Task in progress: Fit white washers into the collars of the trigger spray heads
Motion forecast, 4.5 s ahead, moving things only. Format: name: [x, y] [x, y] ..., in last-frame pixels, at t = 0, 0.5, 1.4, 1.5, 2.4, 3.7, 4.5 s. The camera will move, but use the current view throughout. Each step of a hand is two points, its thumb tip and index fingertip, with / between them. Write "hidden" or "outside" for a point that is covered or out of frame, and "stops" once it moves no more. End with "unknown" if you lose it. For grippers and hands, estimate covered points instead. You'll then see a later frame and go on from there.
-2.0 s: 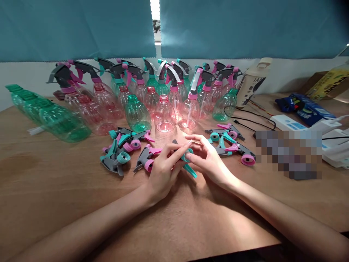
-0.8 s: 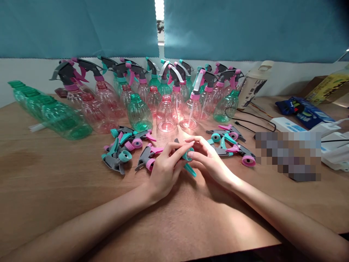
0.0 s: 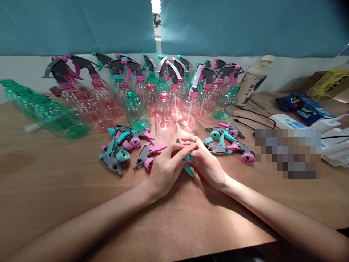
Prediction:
left hand: [187, 158]/[196, 147] [187, 157]/[196, 148] [186, 156]/[196, 145] [187, 156]/[197, 146] [188, 158]/[197, 149] [184, 153]/[190, 147] [185, 157]/[189, 144]
right hand: [190, 154]/[183, 141] [192, 154]/[185, 142] [190, 151]/[181, 143] [191, 152]/[182, 143] [192, 155]/[186, 142] [188, 156]/[184, 154] [188, 153]/[189, 149]

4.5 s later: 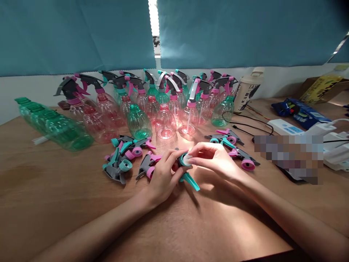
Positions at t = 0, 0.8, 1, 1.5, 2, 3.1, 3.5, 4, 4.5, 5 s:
teal and gray trigger spray head: [184, 166] [186, 169] [185, 169] [187, 170] [189, 171] [184, 167] [181, 162] [213, 142] [219, 146] [216, 156]
white washer: [187, 159] [188, 161] [188, 162] [192, 163] [193, 164] [185, 158] [183, 156] [205, 137] hidden hidden
left hand: [186, 165]/[189, 153] [189, 166]/[191, 153] [189, 166]/[191, 154] [189, 168]/[193, 157] [190, 169]/[194, 157] [185, 166]/[189, 154] [182, 162]/[181, 147] [220, 136]/[216, 133] [224, 148]/[222, 144] [152, 161]/[155, 157]
right hand: [188, 162]/[189, 158] [193, 162]/[190, 161] [192, 165]/[188, 161] [195, 168]/[193, 162] [199, 165]/[191, 159] [190, 162]/[188, 158] [188, 165]/[187, 158] [262, 107]/[260, 111] [245, 112]/[241, 119] [214, 126]/[213, 134]

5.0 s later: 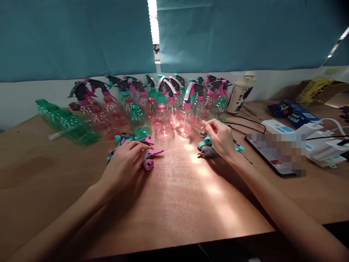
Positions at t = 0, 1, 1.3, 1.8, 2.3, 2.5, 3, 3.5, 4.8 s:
pink and gray trigger spray head: [148, 158] [162, 161] [162, 163] [163, 165] [165, 166] [166, 166] [166, 164] [161, 161] [158, 158]
white washer: hidden [165, 163] [164, 163] [164, 166] [166, 167] [168, 165] [170, 160] [173, 156] [173, 165]
left hand: [149, 153]/[152, 151] [163, 169]/[164, 159] [162, 169]/[162, 160] [163, 170]/[166, 161] [164, 171]/[168, 163] [166, 172]/[168, 165] [165, 171]/[169, 162] [160, 166]/[163, 159] [158, 164]/[159, 157]
right hand: [204, 124]/[204, 131] [172, 166]/[166, 162] [168, 169]/[163, 162] [166, 172]/[164, 164] [165, 180]/[164, 165] [164, 180]/[162, 166] [166, 171]/[167, 173] [182, 154]/[182, 156] [172, 168]/[169, 162]

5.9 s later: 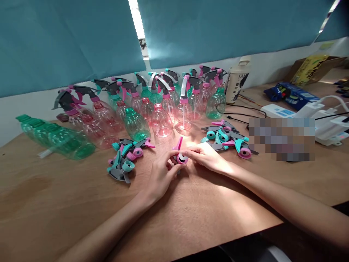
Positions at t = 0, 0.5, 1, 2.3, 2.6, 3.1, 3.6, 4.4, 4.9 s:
right hand: [181, 152]/[193, 163] [186, 146]/[195, 158] [185, 158]/[183, 157] [185, 163]/[180, 159] [185, 161]/[182, 158] [184, 161]/[181, 158] [182, 160]/[181, 158] [183, 160]/[182, 161] [183, 160]/[179, 160]

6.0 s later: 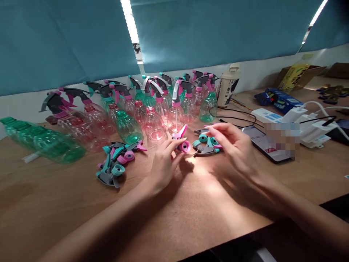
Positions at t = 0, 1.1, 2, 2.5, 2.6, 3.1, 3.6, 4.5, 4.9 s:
pink and gray trigger spray head: [182, 144] [203, 142] stops
teal and gray trigger spray head: [110, 175] [110, 175] [122, 186] [152, 176] [157, 171] [159, 169] stops
left hand: [185, 152]/[187, 142] [155, 175]/[157, 177] [126, 190]/[124, 183] [156, 182]/[157, 172] [160, 177]/[162, 166] [162, 174]/[165, 162] [159, 175]/[165, 166] [160, 176]/[165, 165] [159, 173]/[163, 164]
right hand: [211, 132]/[207, 131] [200, 175]/[195, 175] [156, 193]/[153, 195] [167, 165]/[165, 163] [169, 159]/[168, 156] [169, 159]/[170, 158] [169, 167]/[169, 168] [166, 177]/[161, 171] [203, 144]/[208, 126]

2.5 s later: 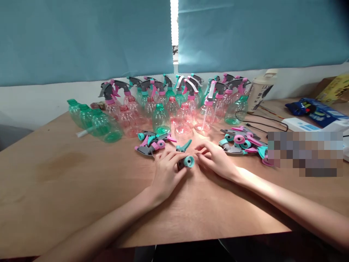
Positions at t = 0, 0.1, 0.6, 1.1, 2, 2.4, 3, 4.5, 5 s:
teal and gray trigger spray head: [184, 161] [188, 158] [189, 156] [190, 155] [190, 154] [189, 154] [190, 155] [194, 152] [196, 153]
left hand: [187, 166]/[190, 158] [190, 163]/[193, 154] [191, 162]/[194, 151] [190, 162]/[196, 154] [191, 162]/[196, 153] [190, 159]/[194, 152] [191, 161]/[195, 154] [196, 160]/[199, 151] [200, 159]/[202, 152]
right hand: [197, 154]/[195, 152] [201, 148]/[199, 146] [201, 148]/[200, 148] [202, 155]/[200, 156] [201, 162]/[195, 157] [231, 141]/[236, 126] [229, 143]/[231, 130] [202, 159]/[199, 153] [203, 160]/[201, 153]

